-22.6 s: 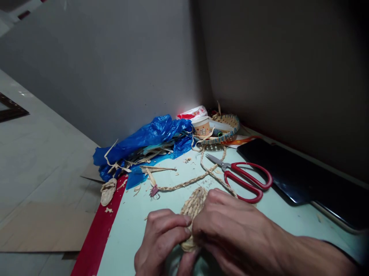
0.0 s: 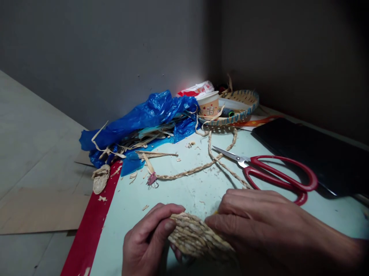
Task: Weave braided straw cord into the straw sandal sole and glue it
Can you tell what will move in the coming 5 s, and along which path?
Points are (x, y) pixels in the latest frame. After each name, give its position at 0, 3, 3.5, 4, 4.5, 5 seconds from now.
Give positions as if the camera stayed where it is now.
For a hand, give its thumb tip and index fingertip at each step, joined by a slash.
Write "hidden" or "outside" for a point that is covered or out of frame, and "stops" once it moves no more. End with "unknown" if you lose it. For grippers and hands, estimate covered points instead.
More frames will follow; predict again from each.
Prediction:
woven straw sandal sole: (199, 238) (199, 230) (204, 233) (208, 239) (208, 244) (208, 245)
left hand: (179, 211)/(180, 211) (189, 216)/(187, 211) (150, 188)/(152, 188) (208, 225)/(205, 214) (206, 231)/(210, 220) (200, 224)/(210, 227)

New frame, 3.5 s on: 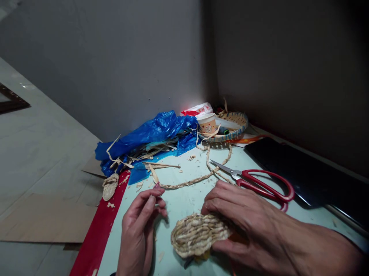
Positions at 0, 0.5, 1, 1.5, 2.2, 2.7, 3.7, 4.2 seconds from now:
woven straw sandal sole: (200, 234) (203, 236) (202, 239) (202, 240) (207, 227) (208, 230) (201, 206) (200, 187)
left hand: (158, 193)/(159, 193) (203, 224)/(201, 217) (202, 231)/(204, 220) (197, 224)/(204, 226) (173, 197)/(175, 200) (197, 215)/(203, 214) (159, 189)/(160, 183) (176, 192)/(181, 195)
right hand: (218, 239)/(208, 224) (212, 242)/(203, 224) (221, 228)/(211, 231) (221, 224)/(218, 240) (222, 232)/(214, 205) (219, 236)/(212, 210) (215, 211)/(206, 187) (214, 197)/(212, 179)

